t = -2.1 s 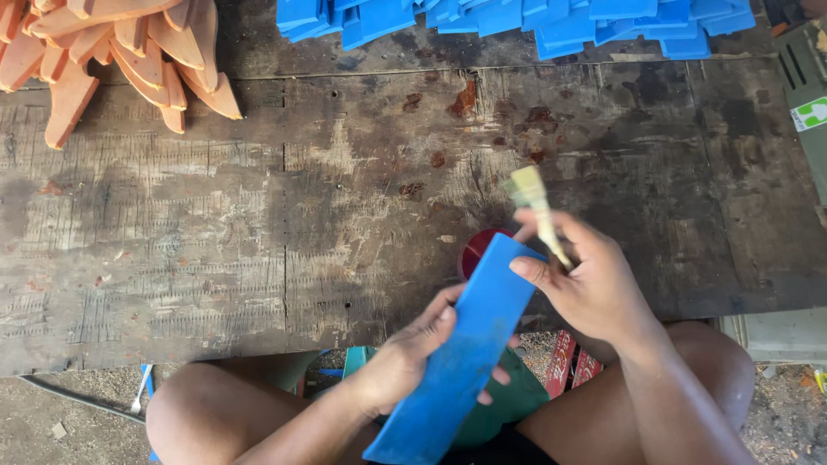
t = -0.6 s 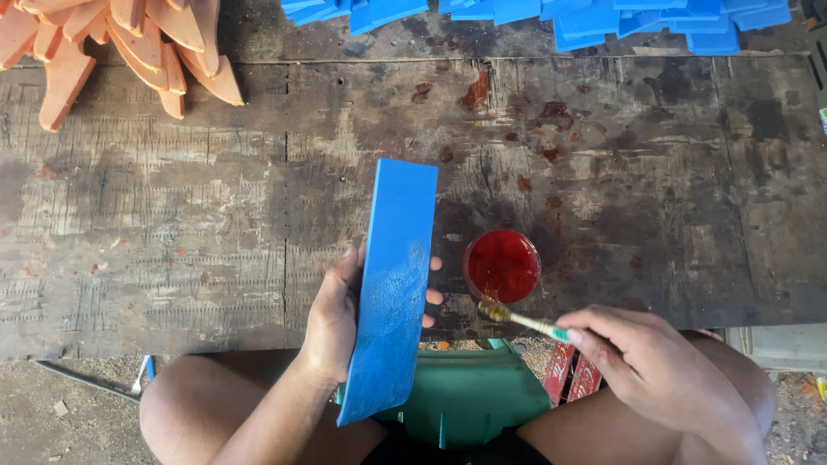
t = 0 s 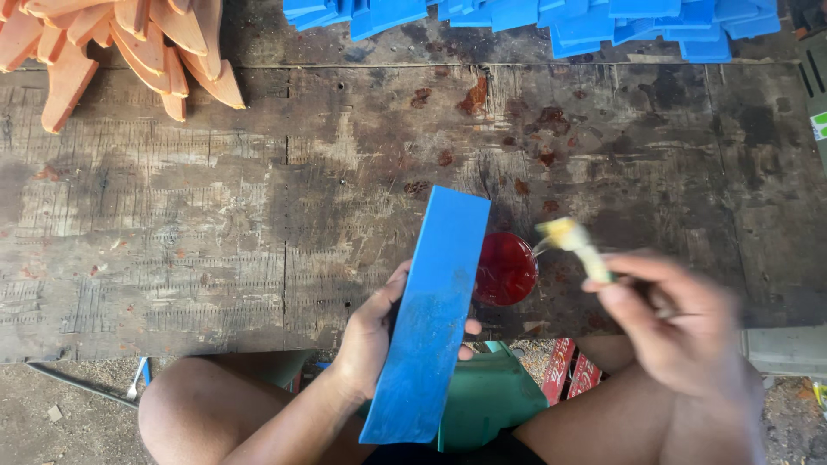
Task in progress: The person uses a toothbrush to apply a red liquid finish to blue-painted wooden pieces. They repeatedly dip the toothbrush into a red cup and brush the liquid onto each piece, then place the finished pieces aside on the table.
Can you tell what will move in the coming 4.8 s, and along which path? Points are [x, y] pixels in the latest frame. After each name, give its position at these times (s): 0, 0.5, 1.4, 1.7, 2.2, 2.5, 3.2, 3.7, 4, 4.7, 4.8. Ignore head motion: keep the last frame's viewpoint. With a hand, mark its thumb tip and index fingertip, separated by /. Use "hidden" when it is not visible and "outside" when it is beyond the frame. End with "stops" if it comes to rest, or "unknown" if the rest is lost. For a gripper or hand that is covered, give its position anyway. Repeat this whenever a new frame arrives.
cream and green toothbrush: [594, 264] [499, 264] [546, 253] [544, 254] [533, 289] [526, 294] [520, 252] [532, 247] [538, 263] [531, 281] [546, 250]
long blue strip: [432, 314] [445, 333] [441, 334] [437, 330] [437, 325] [436, 327] [444, 331] [451, 337] [458, 340] stops
left hand: [398, 270]/[442, 258] [373, 283]/[458, 263] [351, 288]/[453, 264] [345, 288]/[448, 262] [347, 281]/[442, 257] [343, 281]/[437, 256] [354, 298]/[448, 270] [368, 316]/[466, 273] [373, 320]/[469, 272] [378, 326]/[473, 283] [378, 325]/[473, 282]
right hand: [612, 298]/[603, 269] [523, 287]/[515, 264] [567, 279]/[564, 255] [571, 282]/[566, 259] [559, 303]/[552, 280] [551, 318]/[541, 297] [539, 283]/[540, 259] [560, 272]/[562, 252] [567, 282]/[570, 262] [568, 297]/[564, 271] [578, 280]/[579, 254]

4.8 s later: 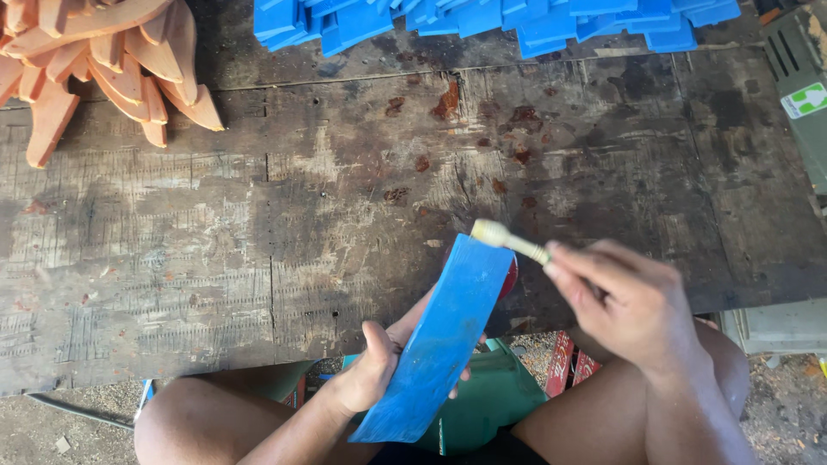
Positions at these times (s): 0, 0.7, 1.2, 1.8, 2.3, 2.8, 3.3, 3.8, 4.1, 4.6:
cream and green toothbrush: [523, 247] [538, 234] [533, 253] [555, 258] [569, 246] [521, 269] [499, 259] [435, 337] [456, 316] [421, 359]
long blue strip: [442, 341] [432, 331] [427, 330] [430, 333] [431, 338] [423, 333] [434, 334] [424, 326] [419, 316] [402, 308]
left hand: [358, 332]/[456, 283] [342, 317]/[448, 280] [337, 301]/[442, 274] [339, 312]/[452, 289] [338, 321]/[456, 296] [333, 295]/[447, 297] [336, 295]/[458, 299] [320, 276]/[446, 280] [320, 268]/[446, 268] [321, 262]/[423, 252]
right hand: [556, 274]/[554, 248] [556, 267]/[559, 247] [562, 269]/[565, 245] [571, 281]/[572, 260] [584, 257]/[592, 240] [540, 296]/[534, 274] [520, 288]/[519, 263] [468, 343]/[462, 322] [481, 333]/[476, 317] [456, 366]/[447, 344]

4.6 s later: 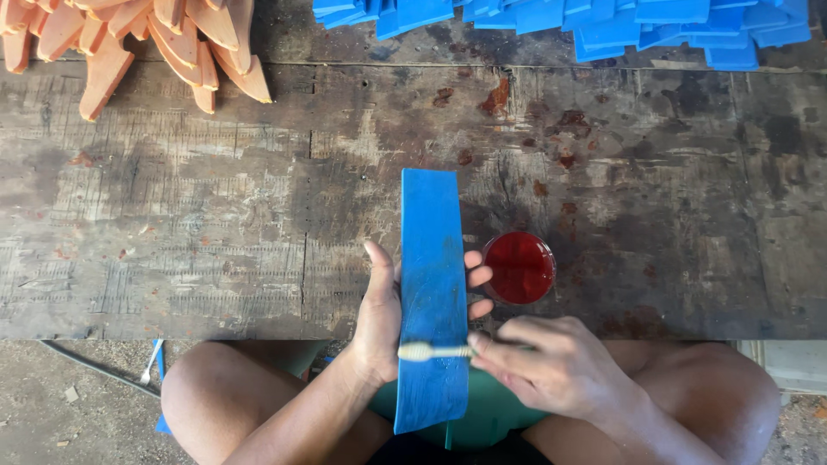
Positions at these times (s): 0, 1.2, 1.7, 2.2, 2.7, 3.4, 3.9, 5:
cream and green toothbrush: [450, 351] [412, 355] [538, 335] [541, 334] [550, 354] [659, 297] [639, 304] [620, 297]
long blue strip: [433, 300] [377, 269] outside outside outside stops
long blue strip: hidden hidden hidden hidden hidden outside outside [72, 240]
left hand: [360, 244]/[461, 246] [390, 331]/[343, 274] [68, 263]/outside [27, 273]/outside outside outside outside [191, 236]/[202, 208]
right hand: [484, 363]/[478, 339] [406, 397]/[401, 351] [520, 368]/[509, 327] [531, 380]/[506, 340] [551, 394]/[518, 363] [629, 313]/[629, 299] [617, 317]/[617, 305] [604, 311]/[605, 295]

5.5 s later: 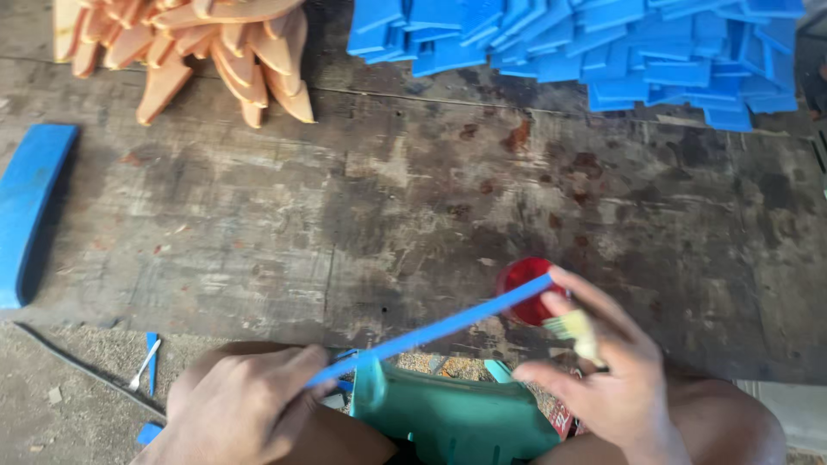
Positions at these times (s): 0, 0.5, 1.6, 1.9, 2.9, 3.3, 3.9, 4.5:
cream and green toothbrush: [584, 338] [453, 319] [512, 302] [522, 301] [562, 315] [609, 324] [523, 365] [733, 343]
long blue strip: [28, 207] [9, 206] outside outside hidden hidden hidden hidden
long blue strip: [433, 331] [387, 340] [431, 304] [493, 263] [432, 266] [431, 267] [434, 272] [450, 275]
left hand: [313, 396]/[316, 375] [63, 268]/outside outside [199, 333]/[216, 264] [398, 266]/[439, 255] [400, 279]/[435, 257] [404, 281]/[440, 263] [412, 272]/[450, 262]
right hand: [531, 369]/[556, 305] [429, 344]/[431, 312] [491, 335]/[496, 320] [502, 341]/[492, 320] [590, 359]/[581, 320] [607, 357]/[621, 333] [550, 391]/[544, 371] [744, 384]/[690, 357]

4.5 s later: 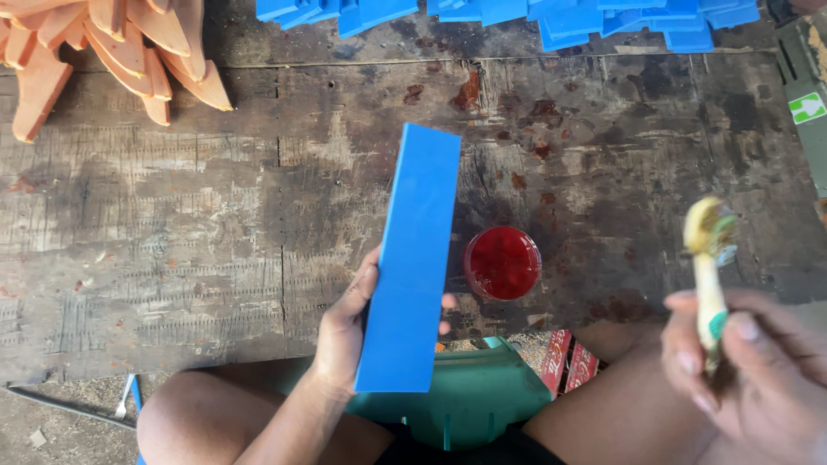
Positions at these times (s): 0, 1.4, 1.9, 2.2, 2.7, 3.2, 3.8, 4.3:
cream and green toothbrush: [709, 287] [495, 278] [467, 335] [476, 297] [434, 347] [432, 378] [445, 346] [421, 378]
long blue strip: [411, 258] [435, 275] [422, 272] [433, 275] [421, 274] [411, 270] [401, 264] [343, 251]
left hand: [367, 263]/[410, 243] [330, 298]/[434, 260] [327, 299]/[422, 259] [331, 289]/[429, 257] [320, 272]/[440, 258] [306, 276]/[435, 256] [312, 274]/[424, 256] [286, 264]/[376, 234]
right hand: [723, 328]/[667, 306] [513, 317]/[499, 294] [513, 348]/[490, 321] [506, 333]/[487, 305] [471, 365]/[450, 344] [471, 377]/[444, 364] [471, 367]/[453, 357] [464, 382]/[441, 360]

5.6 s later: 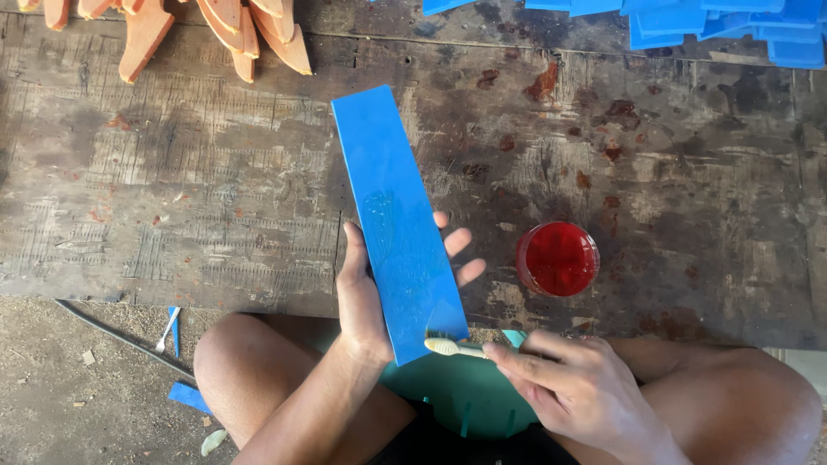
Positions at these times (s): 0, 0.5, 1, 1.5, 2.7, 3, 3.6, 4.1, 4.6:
cream and green toothbrush: [473, 351] [483, 348] [501, 310] [498, 299] [505, 370] [491, 333] [513, 311] [495, 333] [500, 325]
long blue strip: [399, 222] [418, 227] [441, 235] [451, 247] [419, 240] [411, 228] [377, 220] [428, 239] [486, 287]
left hand: [343, 226]/[427, 209] [361, 231]/[451, 220] [377, 235]/[467, 225] [380, 238]/[479, 230] [355, 221]/[439, 204] [347, 220]/[428, 197] [309, 219]/[390, 182] [368, 229]/[466, 222] [391, 281]/[499, 267]
right hand: [513, 365]/[491, 341] [519, 357]/[497, 333] [520, 345]/[502, 318] [530, 328]/[515, 298] [544, 382]/[516, 361] [527, 362]/[505, 335] [536, 348]/[523, 312] [529, 345]/[516, 314] [541, 338]/[524, 309]

